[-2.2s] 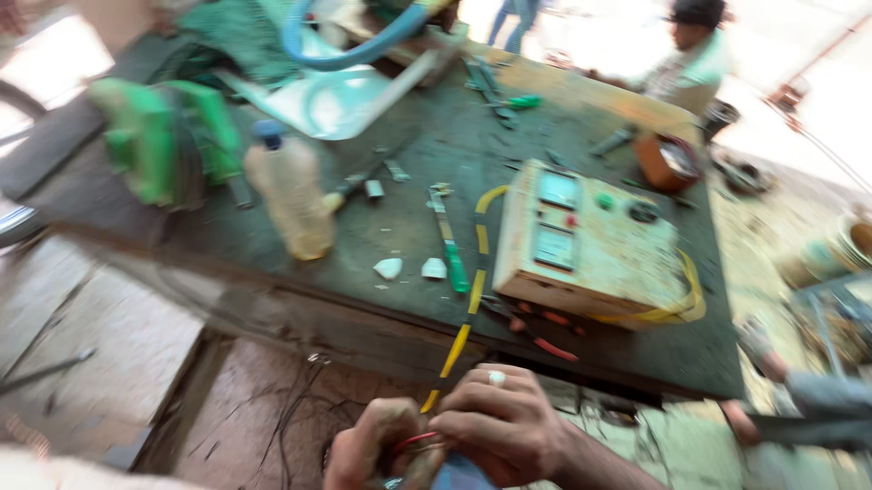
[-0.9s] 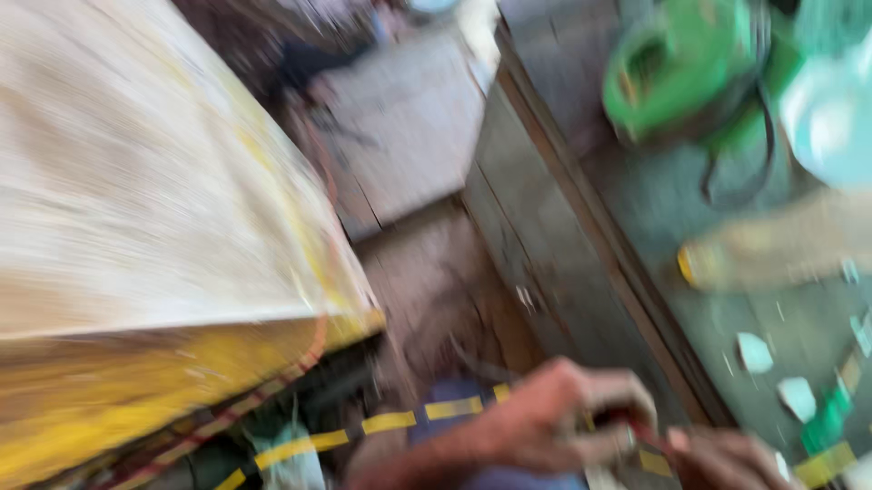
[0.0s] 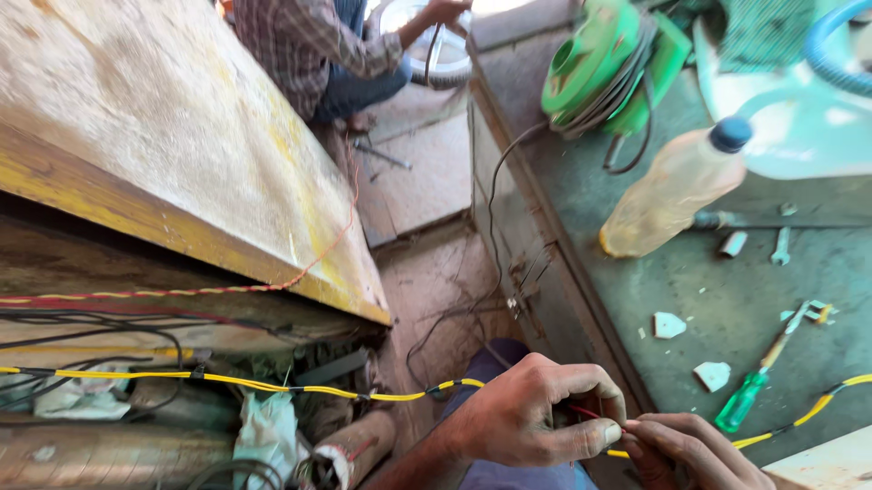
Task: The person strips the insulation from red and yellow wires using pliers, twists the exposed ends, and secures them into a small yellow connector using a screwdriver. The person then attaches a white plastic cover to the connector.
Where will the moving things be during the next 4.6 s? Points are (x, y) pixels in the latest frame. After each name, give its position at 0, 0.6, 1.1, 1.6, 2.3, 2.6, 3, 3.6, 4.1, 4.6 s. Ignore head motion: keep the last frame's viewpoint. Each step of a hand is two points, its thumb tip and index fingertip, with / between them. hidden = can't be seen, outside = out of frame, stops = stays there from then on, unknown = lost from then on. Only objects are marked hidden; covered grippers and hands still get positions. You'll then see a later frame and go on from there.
grey cable with red and black wires: (589, 412) (588, 334) (514, 274) hidden hidden hidden hidden hidden hidden hidden
left hand: (607, 436)/(613, 419) (596, 345)/(595, 334) (486, 252)/(501, 240) (447, 213)/(473, 209) (462, 244)/(493, 230) (496, 263)/(525, 249) (483, 237)/(504, 226) (504, 264)/(518, 264) (469, 234)/(490, 233) (468, 264)/(489, 255)
right hand: (629, 425)/(635, 419) (640, 369)/(632, 356) (574, 315)/(570, 308) (572, 296)/(563, 298) (592, 297)/(588, 296) (596, 309)/(590, 304) (572, 313)/(566, 308) (575, 315)/(568, 305) (586, 309)/(585, 305) (589, 313)/(587, 312)

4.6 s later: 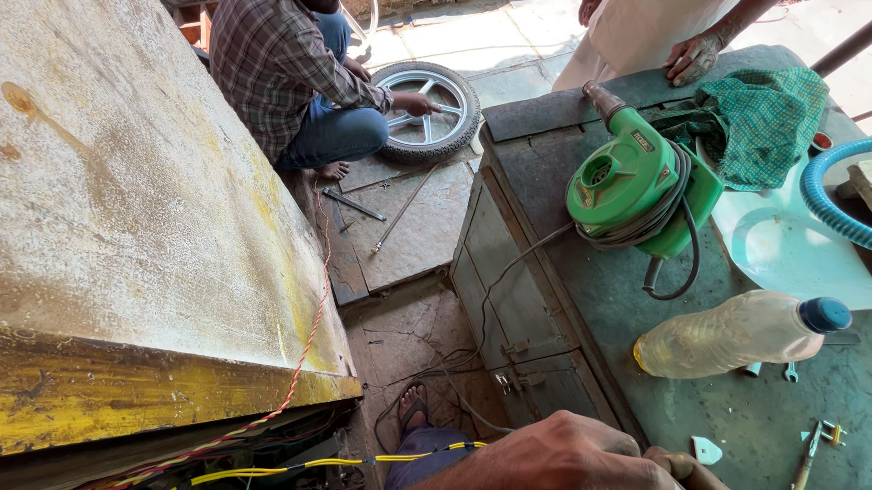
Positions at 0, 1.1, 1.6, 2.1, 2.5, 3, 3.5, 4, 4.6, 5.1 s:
grey cable with red and black wires: hidden hidden hidden hidden outside (648, 483) (643, 484) outside outside (658, 486)
left hand: outside/(655, 487) outside outside outside outside/(642, 479) (630, 483)/(630, 481) outside/(628, 485) outside outside (646, 489)/(644, 482)
right hand: (645, 449)/(641, 446) (660, 481)/(650, 481) (665, 484)/(653, 487) outside outside outside outside/(658, 489) outside outside (661, 486)/outside

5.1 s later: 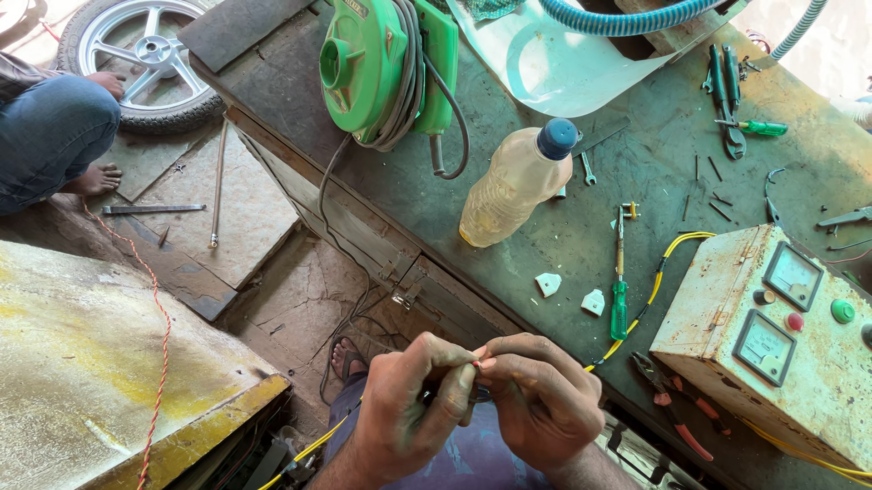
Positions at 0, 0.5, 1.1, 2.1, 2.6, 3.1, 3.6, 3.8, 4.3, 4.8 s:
grey cable with red and black wires: (477, 361) (470, 378) (472, 385) (462, 423) (466, 436) (473, 431) (457, 351) (464, 349) (559, 449) outside
left hand: (469, 369)/(465, 365) (458, 375)/(470, 384) (461, 388)/(465, 386) (449, 439)/(454, 417) (456, 459)/(455, 433) (461, 456)/(457, 441) (444, 357)/(444, 345) (456, 346)/(458, 333) (527, 349)/(537, 336) (661, 232)/(655, 209)
right hand: (480, 359)/(490, 359) (482, 375)/(479, 357) (484, 381)/(485, 368) (492, 417)/(478, 407) (487, 453)/(477, 423) (479, 444)/(489, 421) (470, 378)/(467, 345) (444, 385)/(451, 342) (574, 478)/(578, 464) outside

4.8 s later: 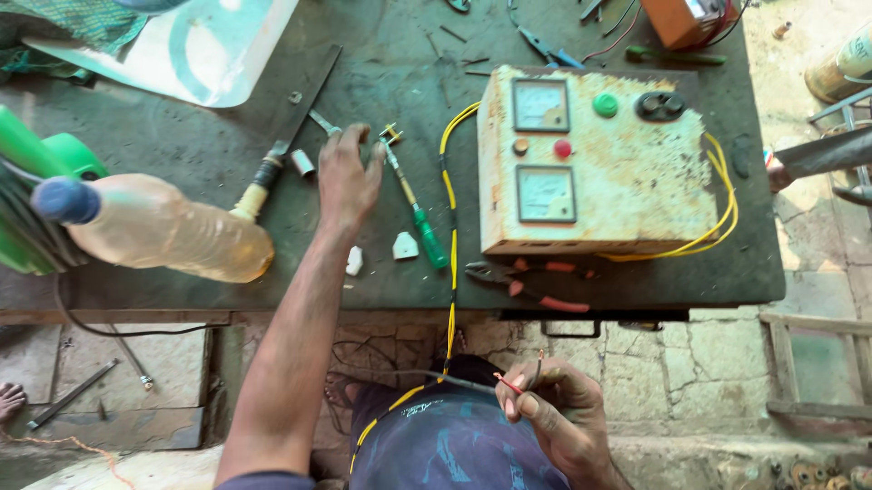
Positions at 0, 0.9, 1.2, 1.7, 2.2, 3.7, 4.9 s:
grey cable with red and black wires: (511, 387) (484, 332) (416, 354) (357, 368) (354, 375) (365, 421) (328, 397)
small yellow plug connector: (390, 133) (422, 304) (378, 326) (341, 343) (341, 352) (351, 392) (313, 378)
left hand: (390, 136)/(371, 117) (405, 316)/(412, 287) (334, 342)/(350, 308) (293, 364)/(303, 328) (297, 378)/(306, 338) (319, 426)/(323, 382) (293, 389)/(307, 353)
right hand: (526, 403)/(521, 388) (499, 339)/(506, 324) (425, 364)/(439, 344) (368, 367)/(389, 362) (366, 378)/(382, 367) (346, 426)/(358, 411) (333, 405)/(330, 372)

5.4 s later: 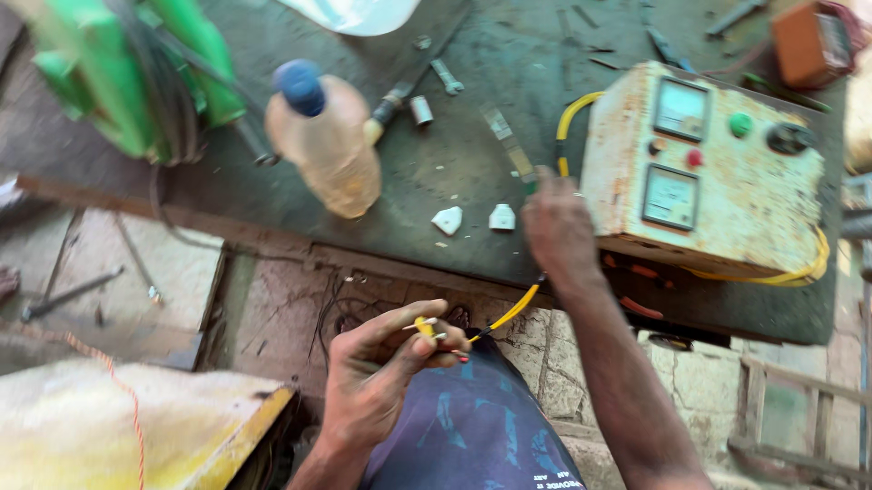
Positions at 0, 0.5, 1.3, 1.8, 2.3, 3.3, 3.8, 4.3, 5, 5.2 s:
grey cable with red and black wires: (461, 355) (462, 368) (469, 385) (473, 383) (473, 383) (464, 387) (463, 388) (461, 390) stops
small yellow plug connector: (426, 328) (433, 340) (443, 353) (445, 353) (452, 360) (436, 360) (434, 365) stops
green-handled screwdriver: (518, 157) (619, 357) (624, 378) (628, 377) (629, 386) (620, 381) (619, 386) (617, 386) (620, 398) (619, 390)
left hand: (425, 342)/(436, 306) (436, 354)/(448, 312) (443, 370)/(459, 330) (445, 368)/(461, 328) (451, 376)/(466, 335) (434, 375)/(451, 336) (437, 380)/(450, 343) stops
right hand: (531, 194)/(541, 163) (662, 396)/(649, 341) (658, 405)/(647, 362) (665, 409)/(647, 361) (668, 429)/(680, 359) (664, 410)/(659, 358) (665, 417)/(670, 363) (671, 410)/(676, 360) (682, 427)/(670, 390) (681, 426)/(676, 368)

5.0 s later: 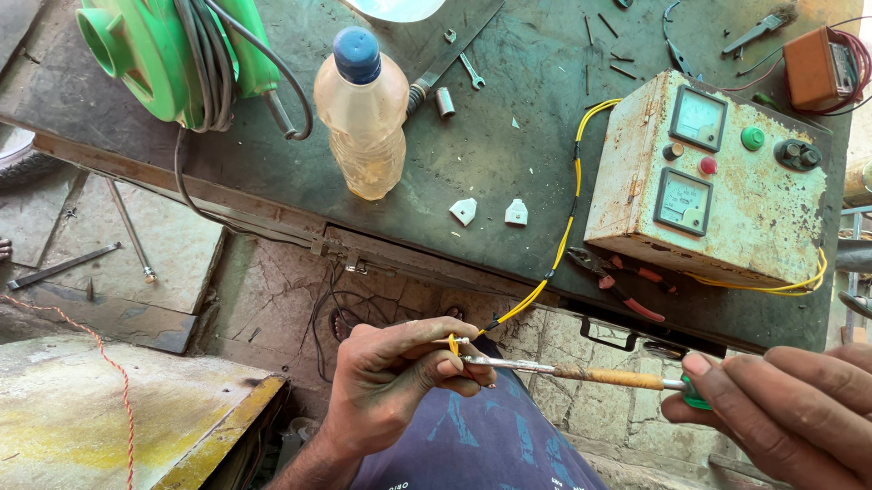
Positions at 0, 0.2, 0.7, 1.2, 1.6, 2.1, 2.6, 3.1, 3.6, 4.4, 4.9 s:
grey cable with red and black wires: (477, 374) (478, 372) (474, 379) (472, 381) (471, 386) (473, 383) (469, 380) (456, 325) (430, 291) (450, 318) (464, 333)
small yellow plug connector: (454, 344) (452, 344) (448, 347) (447, 349) (449, 352) (454, 347) (446, 346) (435, 298) (407, 276) (427, 303) (446, 326)
green-handled screwdriver: (638, 380) (635, 374) (646, 388) (642, 380) (652, 394) (662, 391) (653, 388) (654, 312) (523, 202) (529, 206) (529, 206)
left hand: (454, 360)/(470, 326) (455, 360)/(469, 324) (450, 363)/(467, 329) (450, 367)/(467, 331) (453, 371)/(469, 337) (456, 367)/(473, 333) (449, 363)/(466, 329) (439, 315)/(449, 288) (410, 284)/(417, 265) (410, 296)/(425, 282) (439, 326)/(454, 311)
right hand: (693, 414)/(687, 374) (692, 414)/(691, 356) (749, 424)/(703, 376) (712, 408)/(683, 358) (707, 437)/(704, 381) (725, 437)/(713, 376) (697, 418)/(693, 371) (678, 350)/(689, 299) (500, 246)/(505, 218) (471, 300)/(463, 291) (479, 323)/(482, 305)

